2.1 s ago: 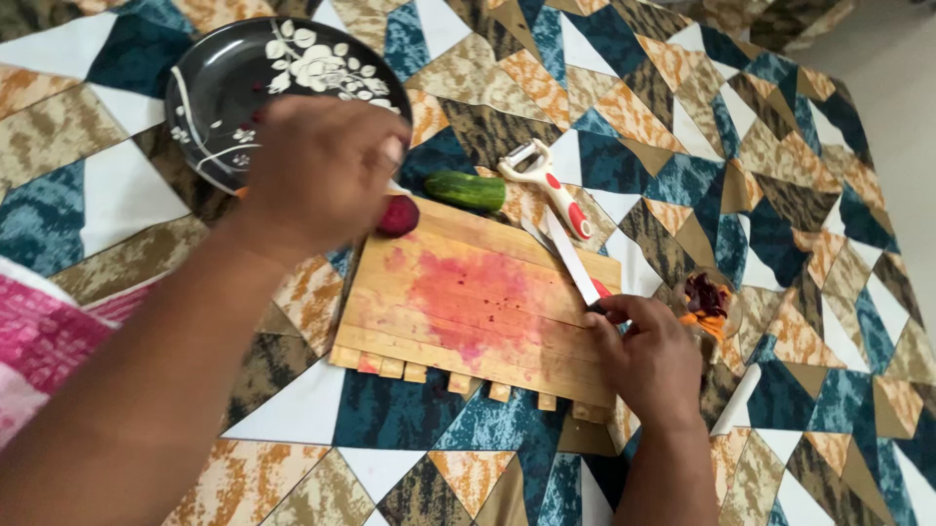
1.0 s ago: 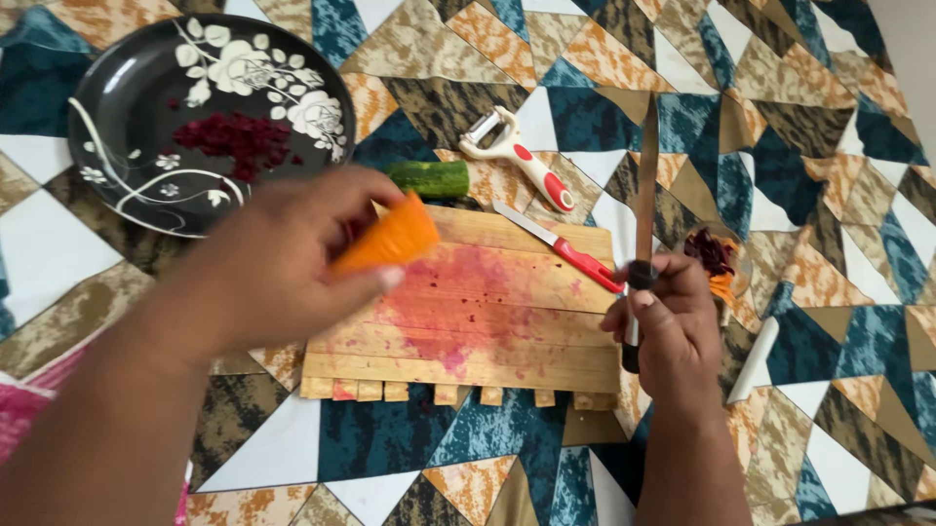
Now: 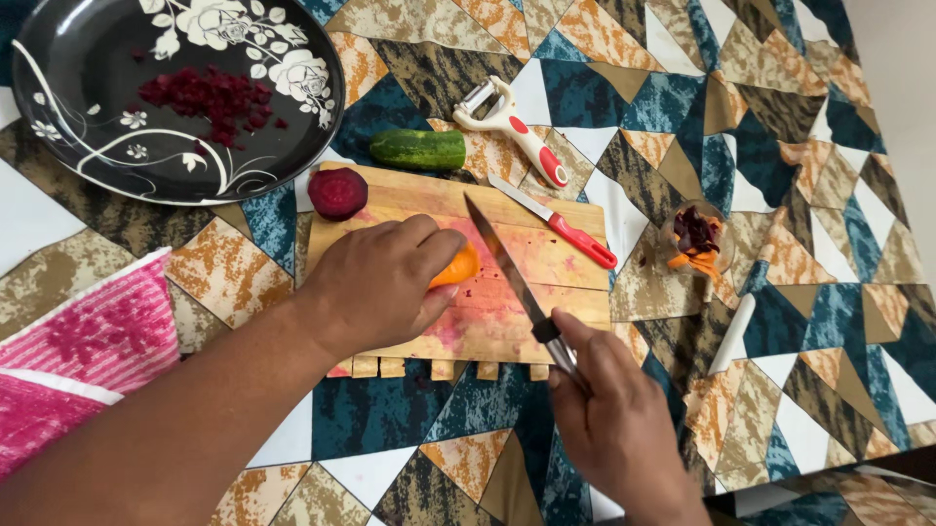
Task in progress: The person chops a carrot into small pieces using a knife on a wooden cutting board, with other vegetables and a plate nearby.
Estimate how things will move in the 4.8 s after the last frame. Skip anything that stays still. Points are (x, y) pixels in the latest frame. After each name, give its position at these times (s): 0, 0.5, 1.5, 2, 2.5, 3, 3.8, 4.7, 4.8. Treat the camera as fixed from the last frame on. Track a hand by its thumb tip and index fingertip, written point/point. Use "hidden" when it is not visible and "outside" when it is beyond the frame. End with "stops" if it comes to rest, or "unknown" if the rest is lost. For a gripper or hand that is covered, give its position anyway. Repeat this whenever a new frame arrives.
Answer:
large steel knife with black collar: (529, 304) (524, 318) (516, 322) (519, 323) (518, 322) (524, 321) (517, 322) (502, 306) (495, 298)
right hand: (559, 374)/(564, 319) (552, 388)/(556, 335) (542, 392)/(538, 339) (551, 399)/(538, 332) (548, 395)/(535, 330) (553, 386)/(551, 335) (543, 390)/(542, 339) (531, 381)/(526, 325) (523, 368)/(516, 314)

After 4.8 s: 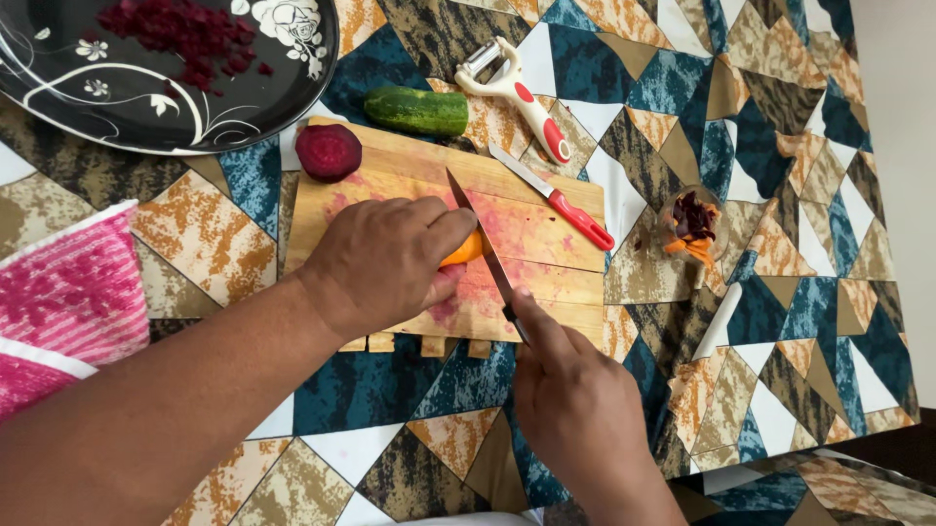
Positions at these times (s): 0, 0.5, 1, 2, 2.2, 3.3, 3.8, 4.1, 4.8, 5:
large steel knife with black collar: (500, 281) (497, 303) (568, 342) (620, 240) (637, 245) (640, 251) (603, 254) (592, 258) (512, 313) (502, 310)
long peeled carrot: (446, 254) (448, 252) (447, 248) hidden hidden (187, 239) stops
carrot slice: hidden hidden (495, 249) (495, 249) (495, 249) (493, 245) (440, 256) (441, 253) (432, 254) (432, 255)
left hand: (458, 278)/(465, 222) (459, 284)/(458, 231) (457, 287)/(464, 218) (259, 200)/(262, 193) (251, 206)/(255, 202) (484, 271)/(523, 211) (429, 285)/(469, 218) (428, 285)/(456, 200) (417, 284)/(455, 189) (416, 285)/(455, 190)
right hand: (526, 351)/(521, 298) (519, 373)/(514, 317) (595, 420)/(599, 369) (601, 307)/(627, 271) (615, 309)/(643, 272) (625, 319)/(650, 274) (590, 317)/(616, 274) (590, 317)/(610, 275) (551, 360)/(545, 322) (546, 356)/(532, 315)

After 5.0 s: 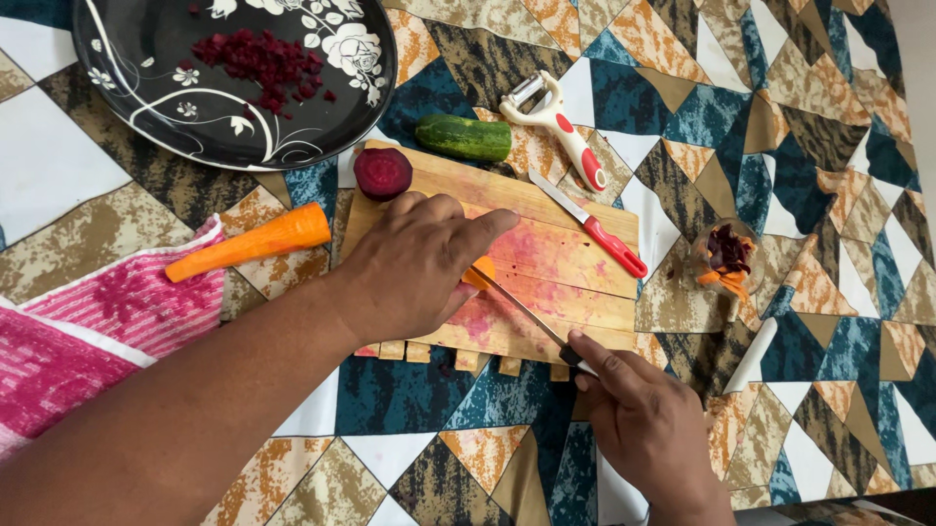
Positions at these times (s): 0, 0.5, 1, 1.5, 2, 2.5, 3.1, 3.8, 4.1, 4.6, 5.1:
large steel knife with black collar: (544, 329) (537, 327) (543, 329) (543, 333) (539, 335) (539, 338) (524, 331) (564, 361) (578, 372) (561, 350) (584, 364)
carrot slice: (478, 272) (475, 271) (480, 271) (481, 273) (482, 275) (483, 276) (481, 277) (483, 283) (492, 287) (502, 288) (509, 291)
left hand: (461, 300)/(507, 211) (460, 297)/(508, 214) (459, 286)/(514, 225) (458, 281)/(516, 221) (460, 274)/(520, 226) (460, 280)/(520, 229) (466, 278)/(516, 229) (457, 299)/(491, 209) (466, 300)/(503, 230) (485, 313)/(520, 251) (498, 318)/(514, 270)
right hand: (586, 378)/(574, 336) (575, 377)/(567, 336) (579, 377)/(569, 338) (578, 384)/(567, 341) (573, 391)/(563, 346) (574, 391)/(563, 348) (552, 381)/(541, 358) (594, 413)/(591, 370) (596, 422)/(600, 376) (574, 397)/(580, 354) (595, 416)/(605, 372)

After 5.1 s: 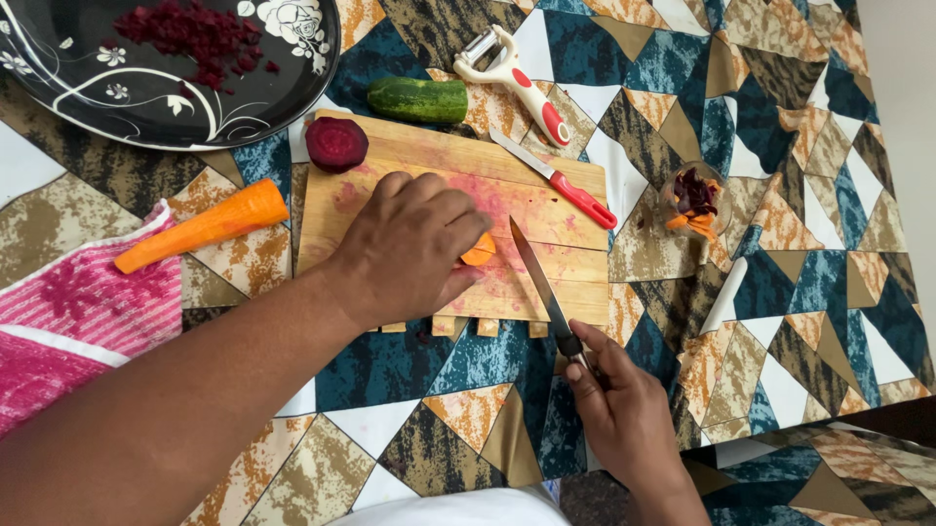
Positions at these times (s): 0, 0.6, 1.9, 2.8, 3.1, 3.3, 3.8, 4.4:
large steel knife with black collar: (557, 317) (549, 325) (545, 311) (511, 291) (506, 288) (502, 278) (551, 315) (533, 319)
left hand: (468, 278)/(481, 228) (469, 277)/(481, 218) (467, 270)/(457, 255) (467, 268)/(458, 253) (471, 267)/(458, 252) (470, 268)/(457, 255) (464, 266)/(455, 250) (454, 262)/(453, 248)
right hand: (571, 366)/(578, 324) (567, 374)/(569, 332) (565, 360)/(563, 312) (537, 357)/(527, 302) (532, 356)/(523, 301) (527, 342)/(520, 288) (568, 364)/(570, 313) (555, 370)/(551, 324)

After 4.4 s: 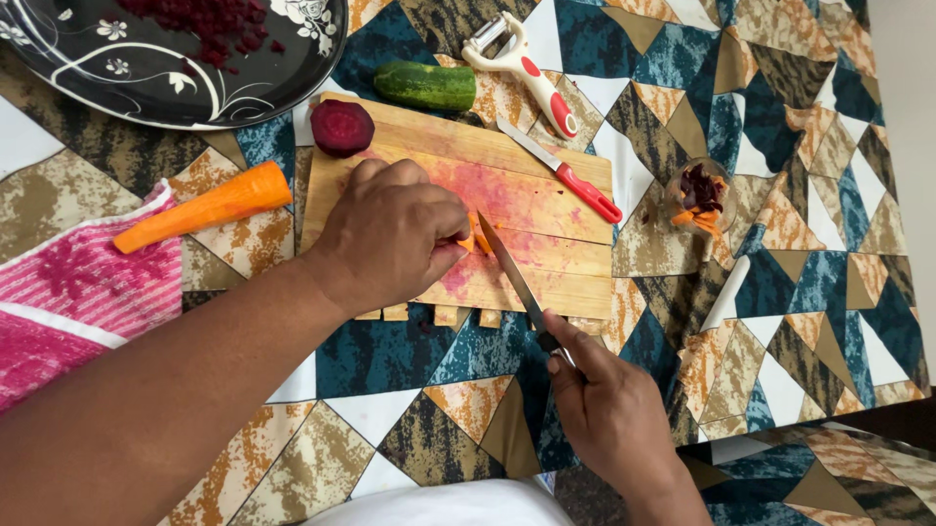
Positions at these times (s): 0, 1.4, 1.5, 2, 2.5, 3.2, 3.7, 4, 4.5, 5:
large steel knife with black collar: (532, 311) (498, 276) (509, 293) (544, 297) (528, 301) (518, 296) (513, 285) (501, 280) (510, 292) (514, 297)
left hand: (454, 253)/(454, 239) (460, 251)/(456, 239) (459, 251)/(455, 239) (465, 253)/(477, 193) (472, 254)/(470, 212) (471, 248)/(465, 224) (471, 249)/(462, 224) (469, 245)/(460, 226) (469, 247)/(460, 232) (463, 243)/(453, 229)
right hand: (553, 363)/(550, 317) (520, 330)/(511, 279) (531, 343)/(520, 292) (560, 345)/(562, 298) (548, 351)/(545, 303) (537, 347)/(532, 301) (532, 336)/(525, 291) (525, 334)/(514, 284) (530, 342)/(528, 297) (532, 348)/(527, 297)

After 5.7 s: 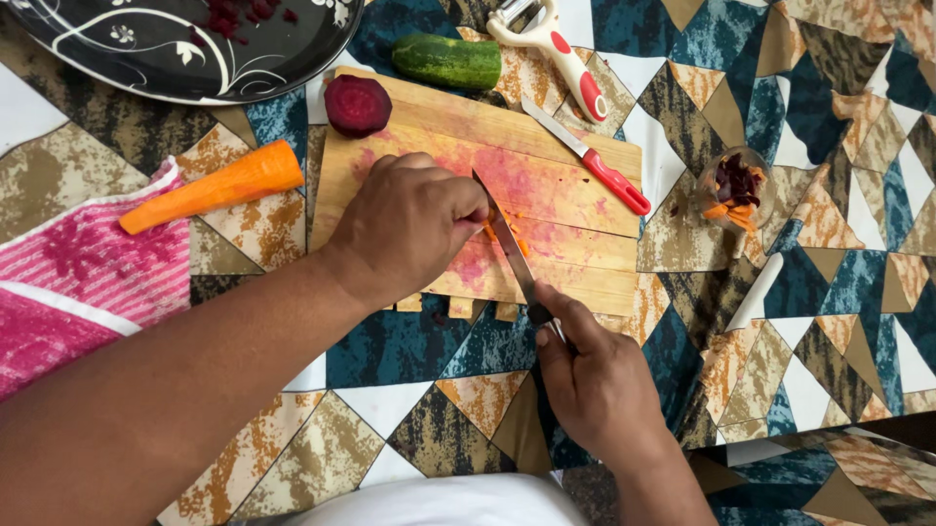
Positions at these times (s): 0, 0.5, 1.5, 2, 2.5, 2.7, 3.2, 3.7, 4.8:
large steel knife with black collar: (525, 282) (528, 296) (535, 297) (528, 287) (538, 292) (522, 287) (519, 274) (546, 293) (577, 273)
carrot slice: (502, 229) (500, 232) (499, 229) (500, 230) (481, 219) (496, 230) (501, 228) (489, 224) (500, 236)
left hand: (480, 228)/(472, 217) (473, 225)/(470, 220) (468, 218)/(464, 211) (469, 218)/(463, 211) (464, 217)/(460, 210) (467, 216)/(458, 211) (466, 218)/(458, 213) (465, 220)/(463, 202) (503, 264)/(491, 193)
right hand: (543, 334)/(539, 285) (548, 348)/(542, 300) (555, 351)/(548, 296) (548, 338)/(543, 293) (561, 343)/(558, 296) (544, 342)/(538, 293) (538, 323)/(529, 272) (568, 346)/(565, 297) (587, 321)/(596, 277)

